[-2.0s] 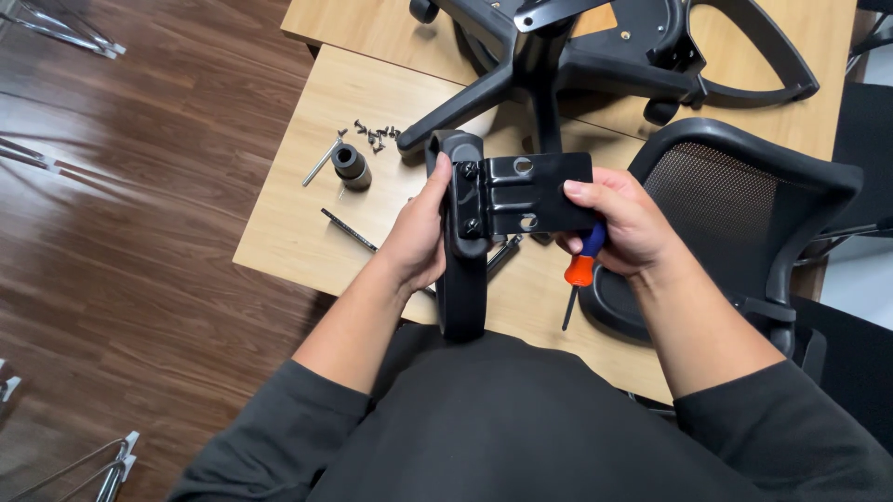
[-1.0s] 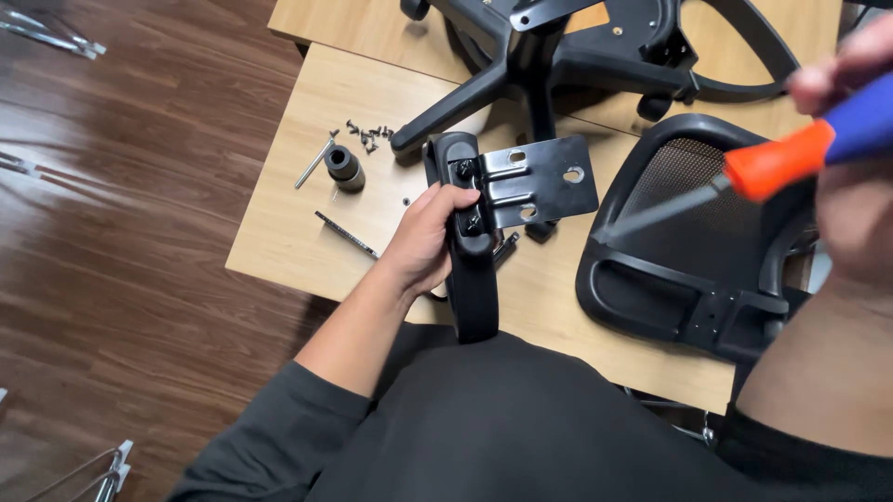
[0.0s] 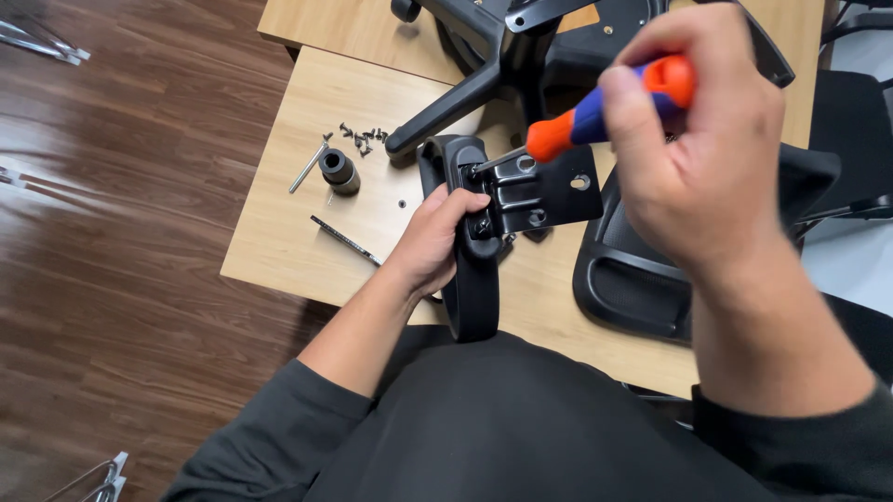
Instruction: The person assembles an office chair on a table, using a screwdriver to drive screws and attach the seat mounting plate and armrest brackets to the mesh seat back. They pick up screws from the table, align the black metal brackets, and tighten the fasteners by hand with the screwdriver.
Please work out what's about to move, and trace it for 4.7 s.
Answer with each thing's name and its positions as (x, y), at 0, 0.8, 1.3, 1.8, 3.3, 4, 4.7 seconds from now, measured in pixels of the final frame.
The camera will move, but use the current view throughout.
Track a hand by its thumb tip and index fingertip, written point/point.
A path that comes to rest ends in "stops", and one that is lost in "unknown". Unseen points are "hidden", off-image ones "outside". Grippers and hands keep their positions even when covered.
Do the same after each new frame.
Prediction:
orange and blue screwdriver: (579, 125) (552, 153) (560, 154) (581, 124) (675, 258) (623, 244) (534, 221)
black loop armrest: (472, 251) (471, 254) (471, 254) (472, 252) (438, 227) (305, 28) (346, 49)
black metal bracket plate: (540, 191) (535, 208) (538, 208) (540, 198) (596, 155) (563, 148) (493, 137)
pair of small black screws: (477, 199) (482, 210) (483, 211) (482, 207) (530, 158) (510, 144) (444, 129)
left hand: (482, 197)/(491, 189) (487, 206)/(494, 196) (488, 206)/(493, 199) (485, 202)/(492, 195) (433, 158)/(450, 174) (357, 120)/(356, 84) (380, 127)/(375, 99)
right hand: (619, 69)/(640, 76) (576, 166)/(556, 101) (573, 149)/(567, 96) (618, 107)/(616, 81) (653, 134)/(635, 149) (613, 132)/(594, 143) (540, 123)/(523, 137)

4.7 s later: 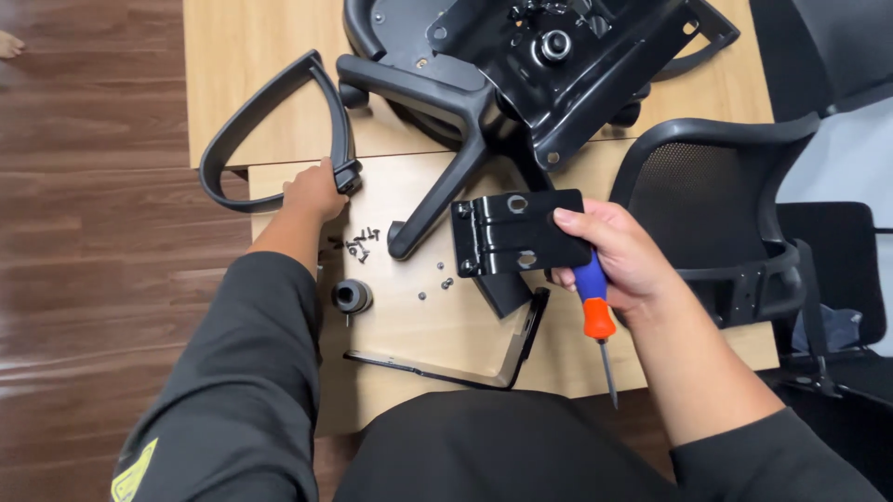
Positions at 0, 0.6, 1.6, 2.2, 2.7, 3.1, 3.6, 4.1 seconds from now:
orange and blue screwdriver: (597, 312) (561, 291) hidden hidden (554, 330) (538, 325) (514, 313) (485, 269)
black loop armrest: (279, 135) (287, 153) stops
black metal bracket plate: (519, 233) (491, 213) (533, 310) (549, 278) (485, 277) (469, 273) (446, 264) (319, 146)
pair of small black screws: (465, 238) (440, 215) (449, 257) hidden hidden hidden hidden hidden
left hand: (345, 201)/(328, 172) (391, 177)/(429, 177) (427, 238)/(469, 202) (402, 237)/(404, 224) (326, 236)/(322, 238) (340, 238)/(336, 232) (349, 220)/(348, 211) (302, 163)/(297, 154)
right hand: (565, 212)/(548, 224) (529, 199)/(512, 206) (545, 327)/(530, 307) (563, 301)/(554, 281) (499, 277)/(498, 273) (484, 273)/(485, 274) (464, 253)/(458, 257) (453, 190)/(445, 204)

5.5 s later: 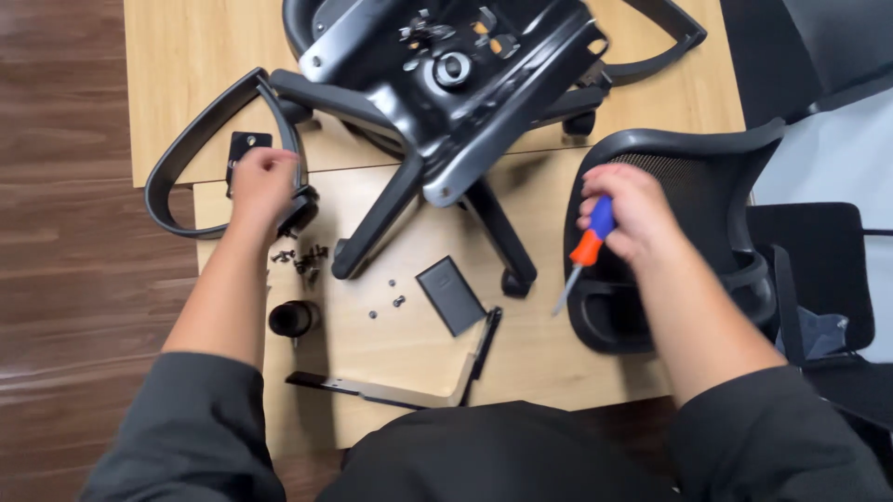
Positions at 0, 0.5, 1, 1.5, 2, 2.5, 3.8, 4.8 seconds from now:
orange and blue screwdriver: (589, 247) (663, 176) (744, 98) (832, 14) (827, 277) (839, 318) (824, 412) (802, 417)
black loop armrest: (653, 39) (652, 16) outside (747, 9) (686, 248) (601, 355) (613, 366) (607, 361)
black metal bracket plate: hidden (586, 62) (619, 33) outside (790, 180) (689, 315) stops
pair of small black screws: hidden hidden hidden hidden (700, 198) (616, 319) stops
left hand: (286, 157)/(285, 154) (573, 141)/(573, 142) (608, 127)/(608, 122) (709, 50)/(668, 40) (709, 200)/(705, 187) (623, 328)/(620, 305) stops
right hand: (589, 183)/(589, 178) (593, 79)/(609, 64) (630, 25)/(634, 24) outside outside/(891, 201) outside (869, 423)/(840, 374) (862, 397)/(840, 367)

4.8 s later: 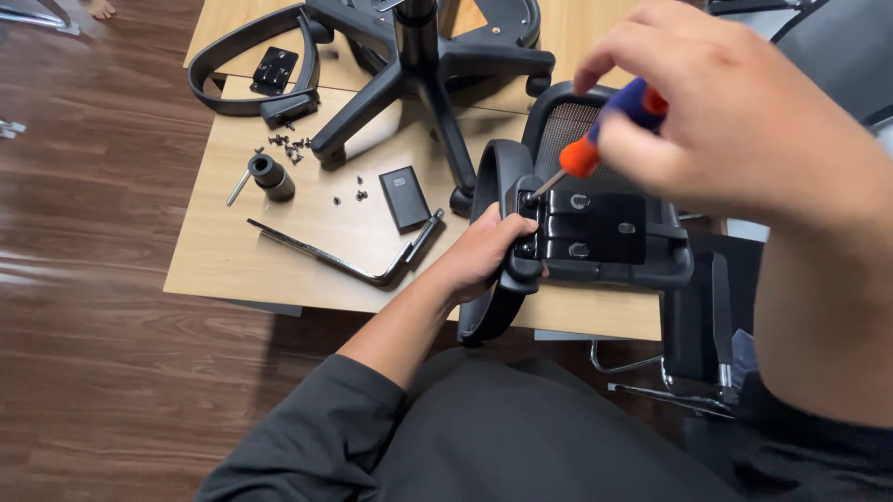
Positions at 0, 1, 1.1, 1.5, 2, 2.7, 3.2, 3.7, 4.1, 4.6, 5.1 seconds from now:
orange and blue screwdriver: (589, 148) (584, 156) (583, 158) (585, 152) (592, 161) (592, 146) (603, 139) (619, 189) (575, 211) stops
black metal bracket plate: (587, 227) (584, 230) (581, 231) (582, 231) (583, 231) (581, 229) (581, 225) (573, 204) (555, 207) (569, 219) (575, 229)
right hand: (621, 101)/(603, 74) (594, 108)/(602, 90) (615, 148)/(592, 95) (586, 114)/(609, 88) (588, 122)/(609, 93) (615, 132)/(611, 89) (638, 136)/(629, 107) (656, 186)/(659, 154) (575, 180)/(612, 155) (579, 172)/(586, 143) (578, 201)/(582, 155)

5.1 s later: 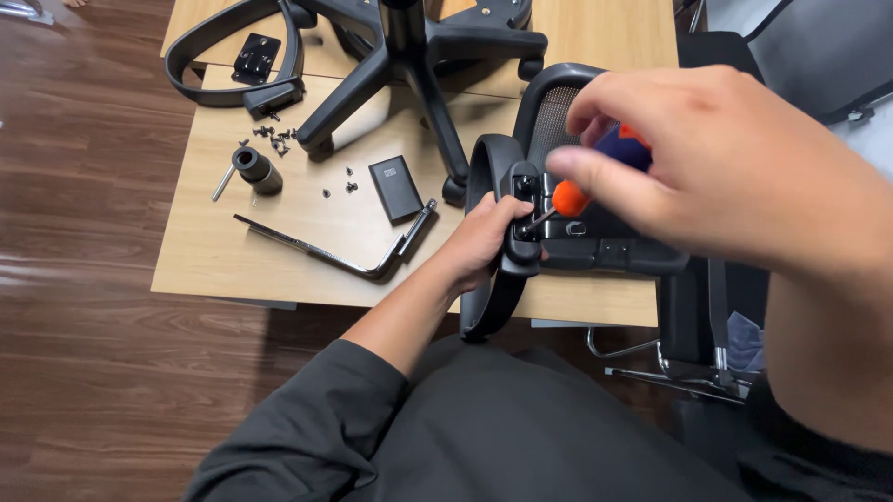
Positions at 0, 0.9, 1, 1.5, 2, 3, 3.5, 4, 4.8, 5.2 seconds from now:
orange and blue screwdriver: (576, 192) (583, 190) (585, 192) (585, 193) (589, 195) (589, 200) (595, 196) (586, 192) (596, 164) (638, 152)
right hand: (575, 181)/(578, 133) (590, 146)/(607, 121) (617, 170)/(591, 109) (584, 156)/(599, 117) (602, 182)/(581, 117) (583, 189)/(595, 129) (623, 150)/(619, 105) (584, 124)/(605, 87) (620, 164)/(634, 109) (614, 165)/(601, 147)

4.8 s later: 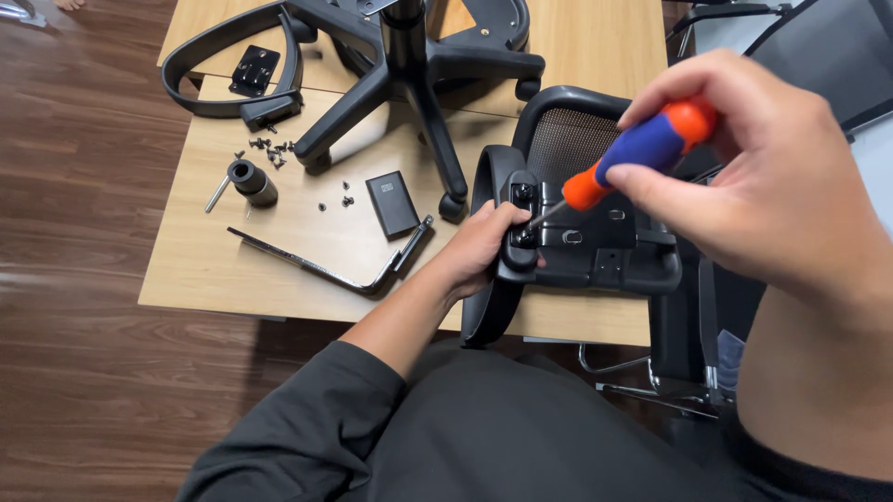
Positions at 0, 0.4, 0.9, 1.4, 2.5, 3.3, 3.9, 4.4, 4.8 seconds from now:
orange and blue screwdriver: (597, 180) (637, 170) (594, 197) (563, 217) (508, 152) (436, 190) (382, 219) (359, 147) (348, 141)
black loop armrest: (500, 244) (499, 244) (500, 259) (513, 283) (415, 307) (189, 258) (185, 222) (147, 151) (141, 101)
black metal bracket plate: (576, 216) (566, 210) (593, 198) (589, 255) (485, 255) (268, 230) (300, 219) (297, 45) (309, 88)
pair of small black screws: (523, 216) (521, 212) (529, 212) (538, 213) (454, 154) hidden hidden hidden hidden
left hand: (526, 211)/(523, 217) (522, 209)/(522, 214) (523, 213)/(528, 219) (537, 239)/(547, 239) (419, 261)/(432, 270) (192, 233)/(222, 227) (196, 213)/(221, 199) (169, 122)/(190, 133) (211, 122)/(198, 99)
right hand: (620, 182)/(635, 127) (614, 182)/(601, 164) (536, 261)/(539, 241) (554, 231)/(536, 205) (459, 164)/(461, 150) (368, 220)/(376, 215) (343, 161)/(334, 188) (335, 48)/(338, 69) (320, 88)/(325, 100)

